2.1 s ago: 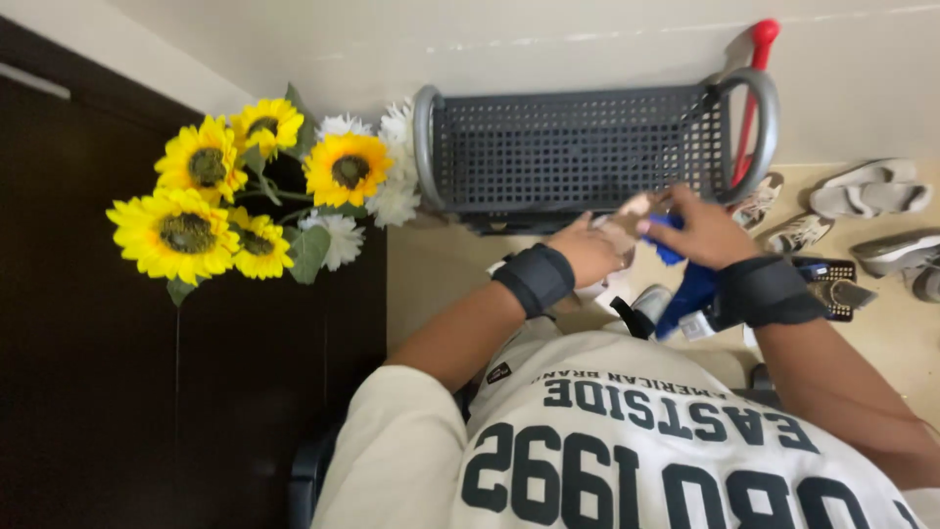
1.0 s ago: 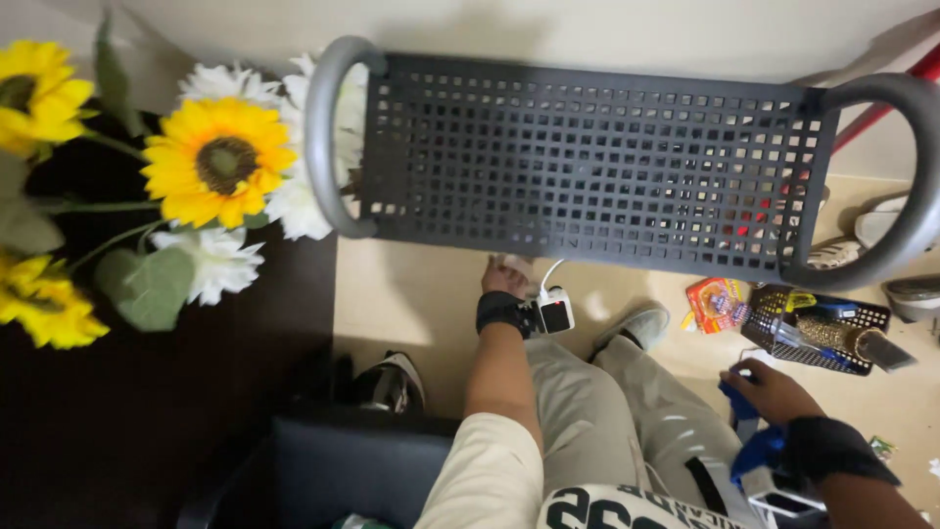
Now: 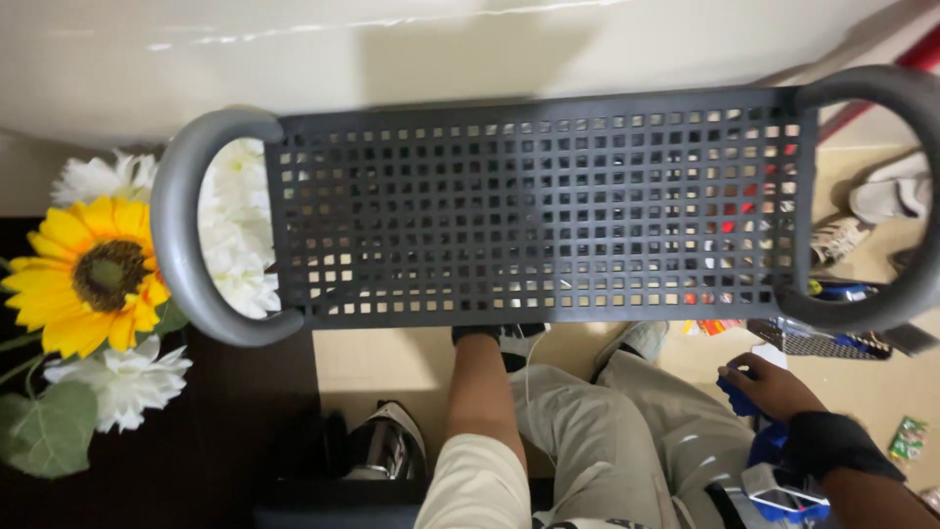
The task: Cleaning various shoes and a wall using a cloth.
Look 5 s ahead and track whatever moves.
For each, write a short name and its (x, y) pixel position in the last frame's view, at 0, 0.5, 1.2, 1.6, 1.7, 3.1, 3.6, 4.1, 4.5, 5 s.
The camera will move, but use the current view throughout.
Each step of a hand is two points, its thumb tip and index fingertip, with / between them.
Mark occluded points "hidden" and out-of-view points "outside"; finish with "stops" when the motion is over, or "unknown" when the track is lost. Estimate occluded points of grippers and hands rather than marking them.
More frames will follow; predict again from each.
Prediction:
blue cleaning cloth: (761, 429) (744, 430) (760, 480) (872, 459) (862, 446) hidden hidden (903, 407) outside outside
cream sneaker with brown stripes: (767, 197) (767, 197) (767, 197) (767, 197) (767, 197) (767, 197) (859, 134) outside outside outside
left hand: (513, 308)/(515, 302) (492, 381)/(481, 378) (582, 368)/(578, 347) (723, 344)/(719, 327) (752, 335)/(745, 318) (785, 188)/(785, 174) (786, 181)/(786, 173) (906, 219)/(876, 215) outside outside
right hand: (725, 370)/(732, 370) (745, 370)/(747, 372) (815, 452)/(802, 453) (902, 468)/(923, 479) (888, 466)/(901, 480) unknown

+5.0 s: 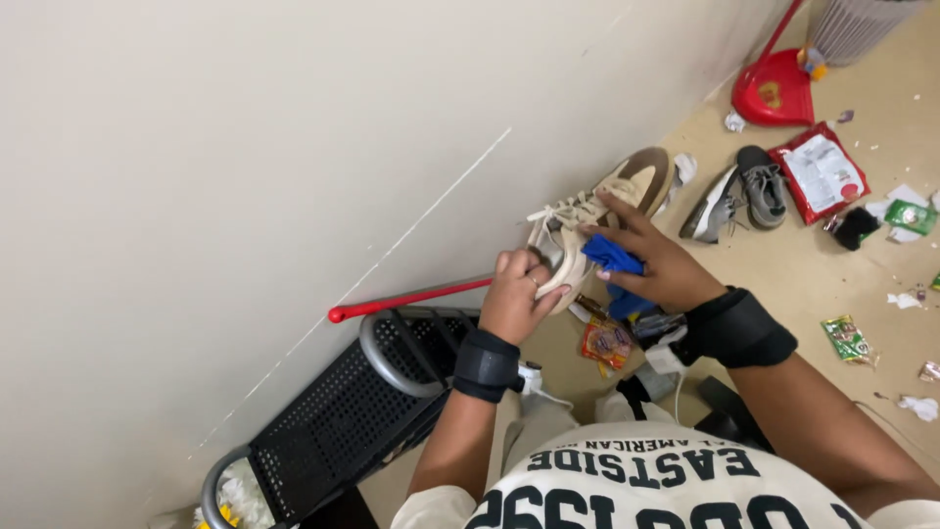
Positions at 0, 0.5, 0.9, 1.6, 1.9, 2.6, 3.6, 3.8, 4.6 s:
blue cleaning cloth: (617, 270) (688, 279) (746, 280) (700, 273) (598, 262) (656, 188) (659, 234) (678, 223) (650, 246)
cream sneaker with brown stripes: (599, 217) (599, 238) (612, 234) (593, 239) (590, 233) (588, 242) (570, 241) (571, 247) (572, 238)
left hand: (565, 290)/(546, 283) (565, 298)/(549, 290) (577, 303)/(561, 292) (563, 293)/(541, 285) (559, 281)/(539, 281) (557, 276)/(542, 280) (553, 289)/(536, 290) (543, 290)/(527, 291) (543, 267)/(535, 271)
right hand: (605, 278)/(586, 228) (691, 252)/(703, 205) (769, 228)/(806, 205) (701, 220)/(741, 189) (620, 264)/(604, 244) (670, 194)/(645, 174) (651, 185)/(638, 182) (659, 162)/(653, 153) (633, 185)/(633, 179)

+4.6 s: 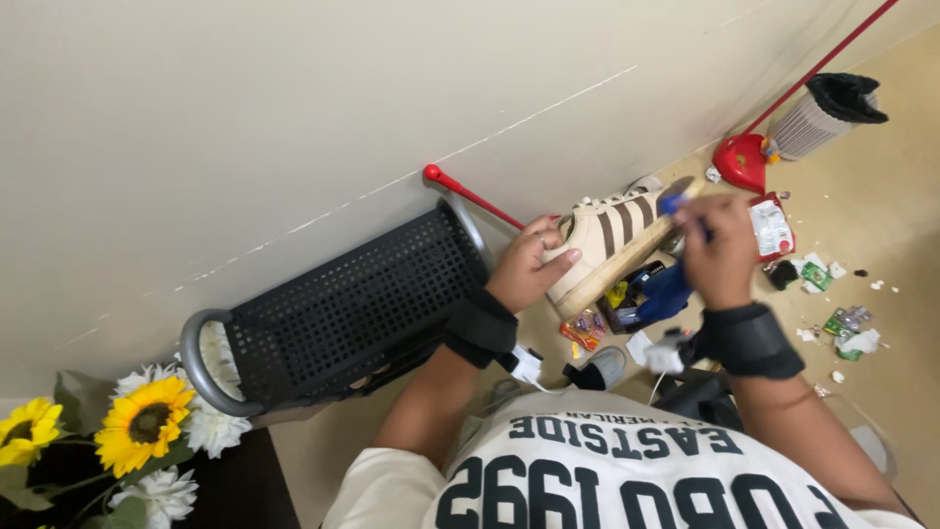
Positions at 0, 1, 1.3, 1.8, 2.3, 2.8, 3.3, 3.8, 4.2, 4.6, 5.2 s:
blue cleaning cloth: (668, 272) (618, 298) (621, 288) (630, 228) (620, 219) (636, 209) (612, 244) (623, 231) (617, 254) (595, 259) (564, 276)
cream sneaker with brown stripes: (617, 238) (589, 204) (562, 174) (547, 158) (486, 140) (492, 149) (494, 173) (497, 182) (499, 162) (530, 200) (542, 170)
left hand: (579, 254)/(564, 255) (597, 235)/(572, 237) (594, 239)/(572, 232) (590, 215)/(598, 190) (600, 204)/(608, 187) (593, 230)/(602, 210) (578, 230)/(581, 210) (576, 250)/(573, 235) (554, 246)/(553, 221) (505, 211)/(528, 174) (513, 229)/(535, 192)
right hand: (677, 215)/(681, 210) (609, 274)/(604, 259) (607, 255)/(611, 243) (620, 229)/(631, 220) (621, 195)/(638, 186) (628, 203)/(638, 192) (619, 219)/(609, 199) (606, 216)/(604, 198) (593, 226)/(590, 214) (586, 232)/(592, 222) (580, 226)/(598, 211)

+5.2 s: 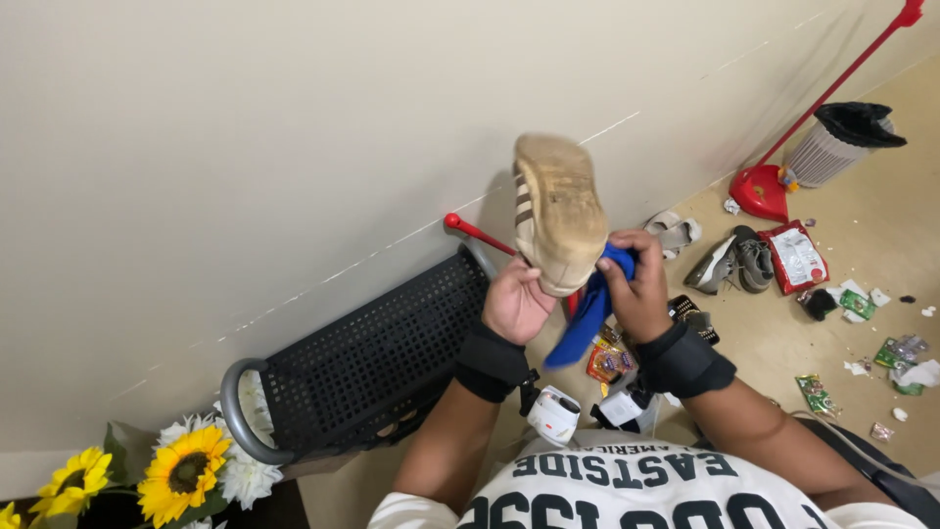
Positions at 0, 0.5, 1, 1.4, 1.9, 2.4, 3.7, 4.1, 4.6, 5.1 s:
blue cleaning cloth: (590, 309) (584, 297) (584, 317) (633, 319) (651, 333) (679, 321) (680, 258) (675, 259) (669, 261) (643, 272)
cream sneaker with brown stripes: (558, 210) (567, 210) (571, 218) (603, 228) (647, 247) (596, 242) (605, 298) (611, 283) (604, 263) (593, 252)
left hand: (535, 267)/(553, 231) (514, 250)/(551, 235) (516, 259)/(556, 248) (583, 300)/(565, 283) (586, 311)/(522, 247) (555, 298)/(538, 248) (579, 314)/(609, 305) (566, 313)/(594, 289) (563, 303)/(556, 260) (554, 296)/(526, 253)
right hand: (601, 260)/(616, 243) (596, 269)/(603, 251) (604, 271)/(612, 257) (655, 242)/(667, 232) (704, 275)/(696, 196) (702, 255)/(723, 243) (609, 280)/(595, 265) (636, 262)/(628, 230) (667, 245)/(662, 217) (652, 263)/(648, 244)

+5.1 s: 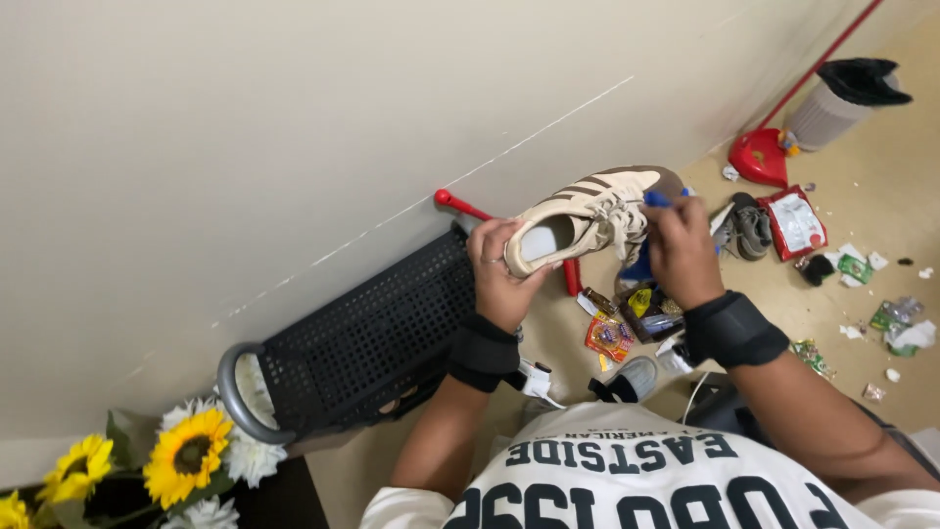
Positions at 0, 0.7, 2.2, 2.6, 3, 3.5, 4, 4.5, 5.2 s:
blue cleaning cloth: (646, 235) (658, 252) (652, 237) (641, 261) (641, 250) (642, 232) (650, 202) (670, 187) (601, 204)
cream sneaker with brown stripes: (590, 217) (585, 226) (580, 225) (573, 229) (575, 213) (569, 191) (589, 155) (585, 151) (561, 115)
left hand: (551, 266)/(519, 223) (552, 274)/(534, 237) (549, 276)/(544, 243) (547, 275)/(543, 239) (532, 264)/(516, 227) (526, 248)/(488, 210) (547, 229)/(503, 202) (542, 223)/(511, 197) (533, 188)/(476, 173)
right hand: (656, 225)/(652, 204) (656, 206)/(661, 193) (643, 186)/(649, 179) (620, 185)/(623, 177) (651, 184)/(654, 178) (644, 175)/(646, 171) (655, 137)/(659, 130) (657, 124)/(655, 112) (608, 128)/(618, 118)

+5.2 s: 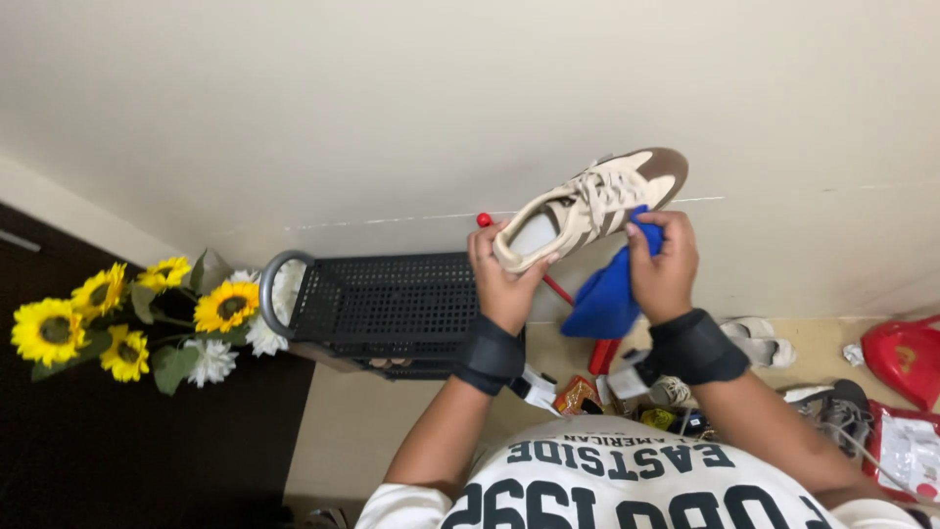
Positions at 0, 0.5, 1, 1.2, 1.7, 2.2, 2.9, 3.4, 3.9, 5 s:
blue cleaning cloth: (608, 291) (593, 283) (597, 294) (591, 285) (586, 298) (593, 316) (535, 341) (428, 356) (473, 391) (467, 407)
cream sneaker with brown stripes: (590, 206) (594, 221) (582, 237) (593, 224) (580, 221) (568, 229) (490, 267) (371, 321) (289, 345) (345, 427)
left hand: (552, 257)/(507, 228) (552, 251)/(520, 238) (562, 261)/(518, 242) (558, 254)/(518, 239) (539, 254)/(514, 243) (559, 273)/(519, 241) (497, 323)/(502, 301) (374, 357)/(367, 339) (302, 377)/(267, 368) (322, 472)/(319, 461)
right hand: (629, 229)/(641, 223) (594, 249)/(591, 242) (595, 234)/(594, 228) (592, 254)/(589, 247) (593, 248)/(596, 243) (582, 276)/(584, 270) (519, 301)/(511, 294) (411, 315)/(409, 307) (448, 372)/(449, 360) (460, 392)/(469, 366)

